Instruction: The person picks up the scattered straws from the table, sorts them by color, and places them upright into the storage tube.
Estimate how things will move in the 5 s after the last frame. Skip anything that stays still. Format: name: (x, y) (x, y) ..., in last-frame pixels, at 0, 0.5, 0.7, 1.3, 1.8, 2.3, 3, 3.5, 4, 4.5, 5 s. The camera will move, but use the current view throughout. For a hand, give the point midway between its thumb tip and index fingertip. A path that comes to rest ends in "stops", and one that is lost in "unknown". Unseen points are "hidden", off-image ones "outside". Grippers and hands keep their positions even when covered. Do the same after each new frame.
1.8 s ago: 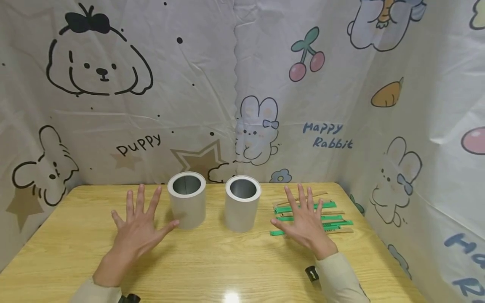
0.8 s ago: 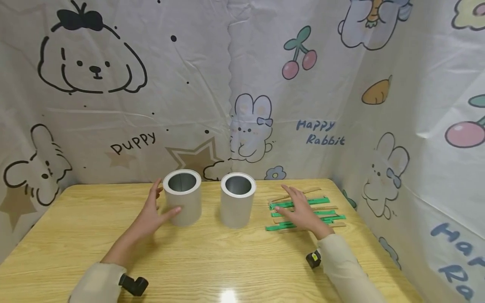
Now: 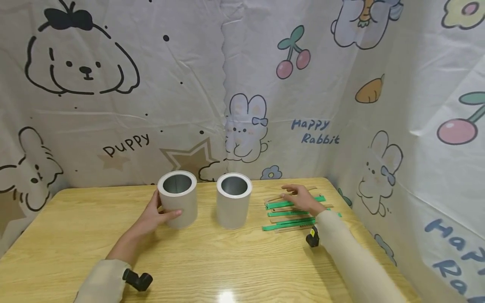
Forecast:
brown paper-wrapped straw: (291, 194) (291, 195) (291, 195) (291, 195) (287, 182) (278, 162) (232, 136) (183, 171) stops
brown paper-wrapped straw: (293, 200) (293, 200) (293, 200) (293, 200) (293, 200) (293, 200) (293, 200) (293, 200) (293, 200) (292, 199) (279, 166)
right hand: (280, 189) (283, 192) (283, 193) (283, 195) (282, 182) (277, 162) (233, 135) (204, 157) (278, 185) (287, 199) (277, 167)

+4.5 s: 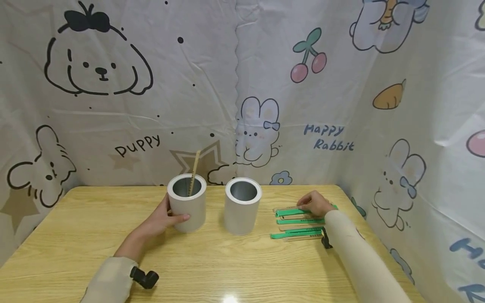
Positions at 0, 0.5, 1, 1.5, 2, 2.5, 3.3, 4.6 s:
brown paper-wrapped straw: (303, 206) (291, 172) (228, 131) (172, 180) stops
brown paper-wrapped straw: (308, 218) (308, 218) (308, 218) (308, 218) (308, 218) (308, 218) (313, 217) (202, 152)
right hand: (297, 205) (288, 172) (226, 137) (199, 162) (241, 155) (283, 189) (309, 216) (204, 155)

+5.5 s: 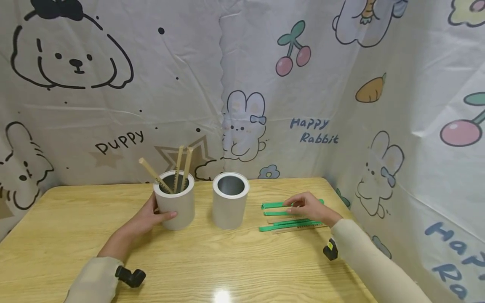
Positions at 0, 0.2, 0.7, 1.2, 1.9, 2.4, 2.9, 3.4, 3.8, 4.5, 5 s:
brown paper-wrapped straw: (298, 220) (298, 220) (296, 219) (284, 168) (196, 145) (167, 185) stops
brown paper-wrapped straw: (304, 228) (304, 228) (304, 228) (304, 228) (304, 228) (304, 228) (304, 228) (303, 228) (297, 202) (242, 131) (189, 153)
right hand: (283, 205) (290, 210) (291, 214) (281, 167) (198, 145) (226, 168) (285, 214) (298, 225) (293, 202) (239, 140) (191, 155)

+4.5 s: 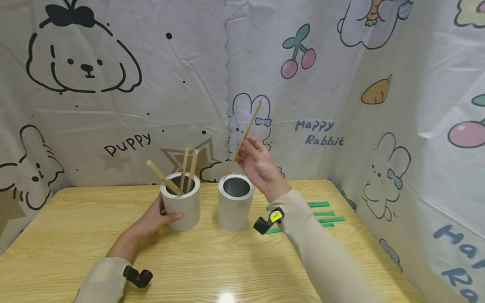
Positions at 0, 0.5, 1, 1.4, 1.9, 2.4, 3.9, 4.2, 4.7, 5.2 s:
brown paper-wrapped straw: (247, 133) (195, 155) (195, 172) stops
left hand: (178, 197) (178, 196) (177, 196) (177, 197) (177, 197) (178, 198) (166, 210) (164, 215) (170, 220) (184, 223)
right hand: (244, 141) (197, 156) (195, 166) (207, 181) (234, 187) (255, 197) (278, 214) (284, 215) (289, 215) (290, 210)

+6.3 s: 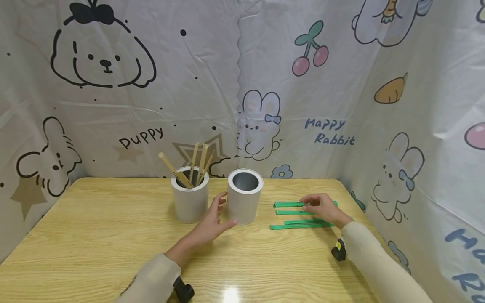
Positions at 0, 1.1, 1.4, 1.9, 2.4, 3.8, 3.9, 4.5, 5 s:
green paper-wrapped straw: (305, 204) (305, 203) (305, 203) (304, 203) (304, 203) (248, 171) stops
green paper-wrapped straw: (306, 206) (306, 206) (306, 206) (306, 206) (306, 206) (306, 206) (306, 206) (305, 198) (299, 140)
right hand: (299, 202) (298, 199) (298, 201) (297, 201) (297, 200) (292, 188) (296, 195) (300, 195) (290, 148)

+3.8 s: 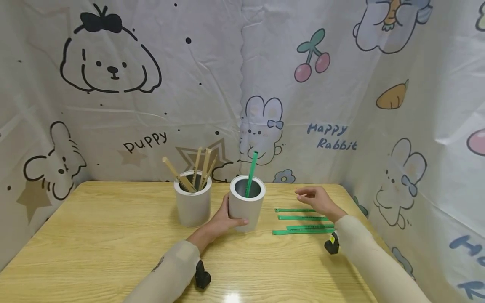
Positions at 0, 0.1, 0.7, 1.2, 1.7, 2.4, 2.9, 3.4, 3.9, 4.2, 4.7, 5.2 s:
green paper-wrapped straw: (307, 210) (307, 210) (308, 203) (302, 144) (254, 174) stops
green paper-wrapped straw: (311, 218) (311, 218) (311, 218) (311, 218) (311, 218) (312, 219) (311, 195) (292, 151) (240, 174) stops
green paper-wrapped straw: (321, 226) (321, 226) (321, 226) (321, 226) (321, 226) (321, 226) (321, 226) (321, 226) (321, 226) (321, 226) (320, 227) (315, 216)
right hand: (294, 192) (299, 199) (303, 200) (292, 153) (283, 182) (308, 215) (305, 193) (285, 156) (276, 188) (294, 210) (311, 224) (308, 211)

